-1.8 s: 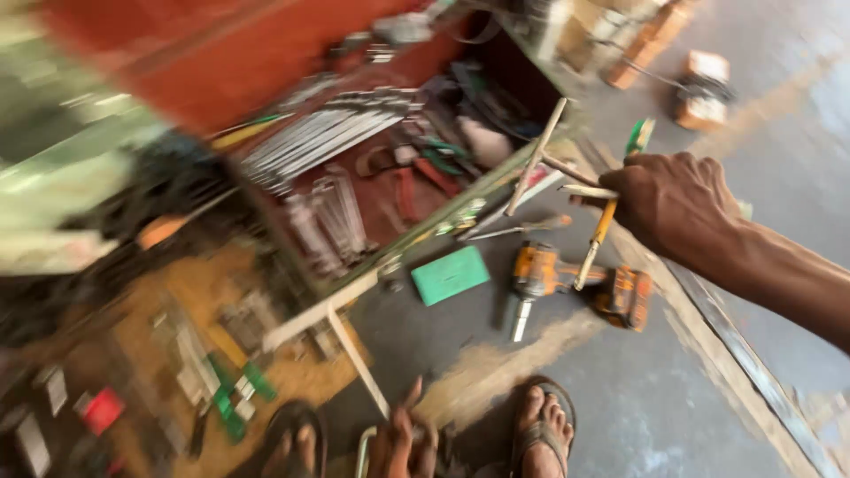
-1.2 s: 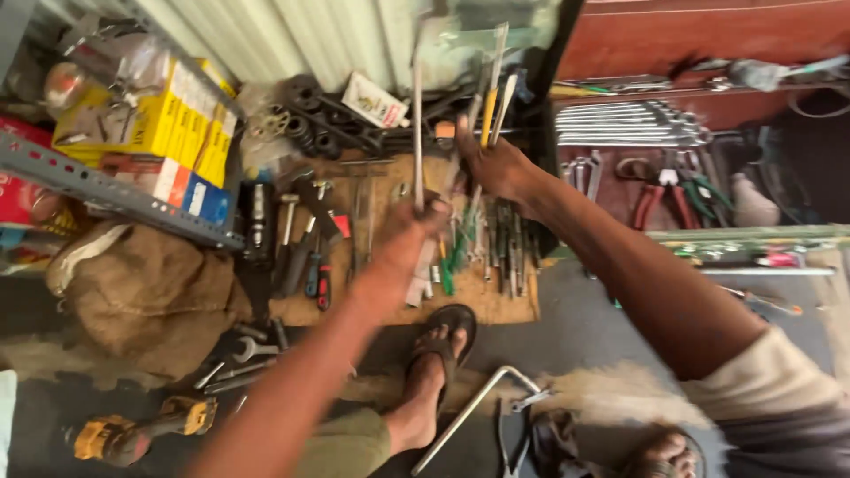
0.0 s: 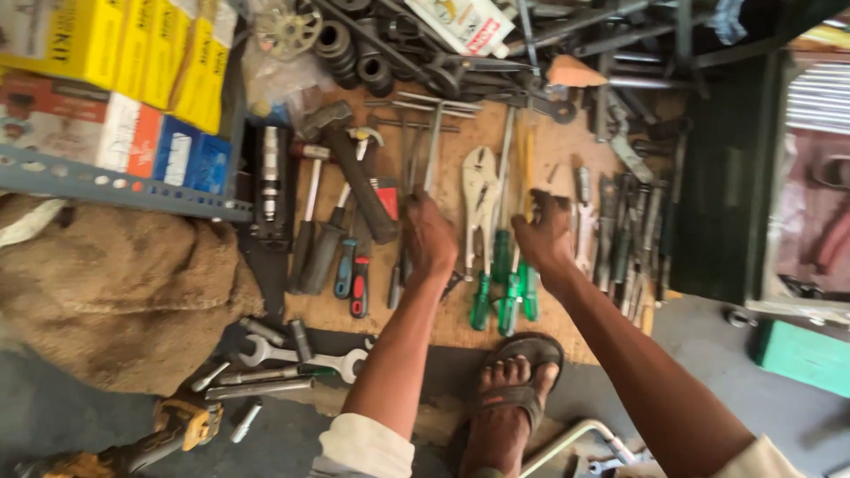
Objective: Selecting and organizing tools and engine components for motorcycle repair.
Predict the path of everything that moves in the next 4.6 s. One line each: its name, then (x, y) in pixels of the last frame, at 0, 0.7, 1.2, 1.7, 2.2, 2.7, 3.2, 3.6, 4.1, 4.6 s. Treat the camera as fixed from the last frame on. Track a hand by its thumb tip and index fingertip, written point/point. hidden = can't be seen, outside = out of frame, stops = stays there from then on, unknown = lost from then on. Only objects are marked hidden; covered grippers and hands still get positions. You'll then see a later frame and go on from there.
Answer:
steel T-handle socket wrench: (432, 166) (437, 201) stops
orange and grey cordless impact wrench: hidden outside outside outside (460, 355) (145, 319) (163, 295) stops
chrome deep sockets: (845, 475) (845, 475) (808, 456) (697, 465) (308, 392) (371, 463) (254, 474) (262, 423) (261, 421) (282, 422)
long steel tube: (259, 389) (259, 389) (259, 389) (259, 389) (259, 389) (259, 389) (259, 389) (244, 402) (394, 377) (656, 221)
right hand: (525, 221)/(542, 196) outside outside outside (437, 407)/(431, 379) (176, 364)/(128, 327) (183, 357)/(140, 355) (271, 411)/(256, 394) (409, 414)/(405, 400) (646, 274)/(660, 245)

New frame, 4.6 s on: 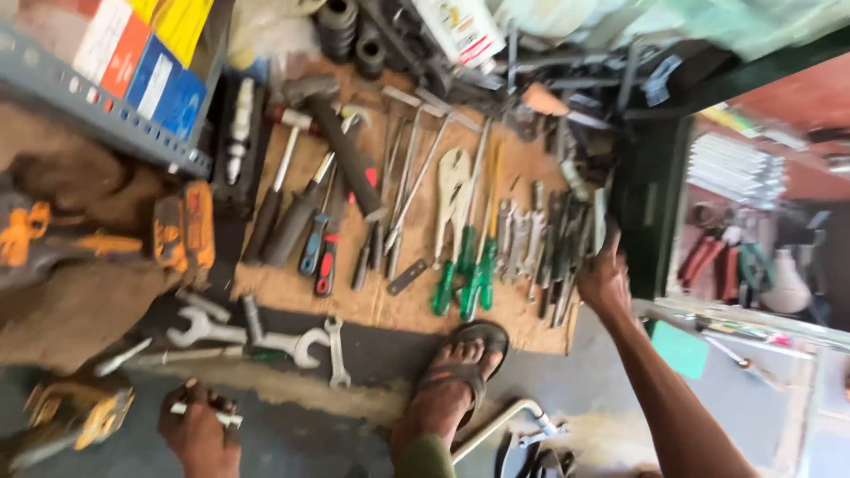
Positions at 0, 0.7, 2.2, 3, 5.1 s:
chrome deep sockets: (206, 413) (181, 376) (235, 336) (254, 311) (574, 297)
small green-handled screwdriver: (259, 356) (259, 356) hidden hidden (614, 274)
left hand: (200, 380)/(188, 381) (201, 364)/(198, 372) (264, 319)/(241, 331) (279, 306)/(261, 324) (632, 304)/(616, 283)
right hand: (591, 265)/(602, 243) (513, 269)/(514, 262) (602, 265)/(606, 265) (537, 322)/(541, 309) (722, 280)/(704, 256)

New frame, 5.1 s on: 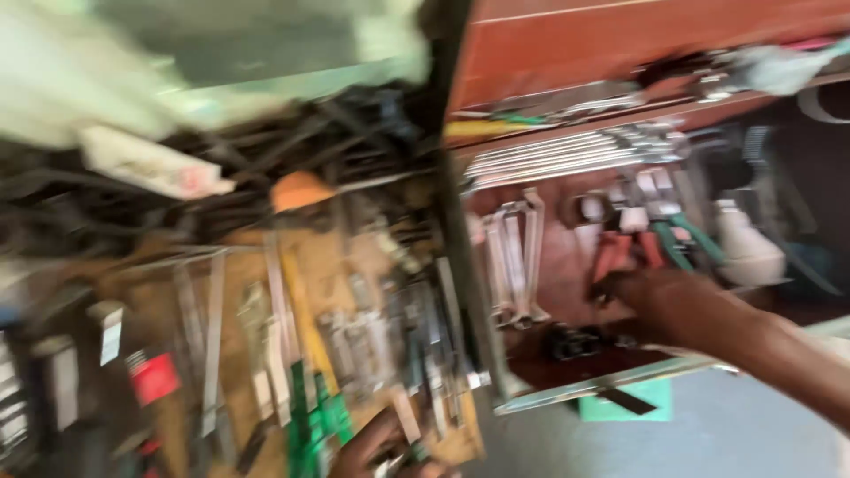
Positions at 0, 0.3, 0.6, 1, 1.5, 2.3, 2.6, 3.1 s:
chrome deep sockets: (390, 462) (406, 465) outside outside outside outside outside outside
small green-handled screwdriver: (409, 432) (450, 432) hidden hidden hidden hidden hidden hidden
small open-ended spanner: outside outside outside outside outside outside outside (327, 419)
left hand: outside/(421, 440) (466, 470)/(438, 440) (396, 459)/(367, 440) outside/(263, 464) outside outside outside outside
right hand: (603, 342)/(578, 305) (484, 388)/(460, 381) (540, 258)/(529, 240) (551, 141)/(527, 104) (397, 456)/(371, 430) outside outside (283, 471)/(287, 412)

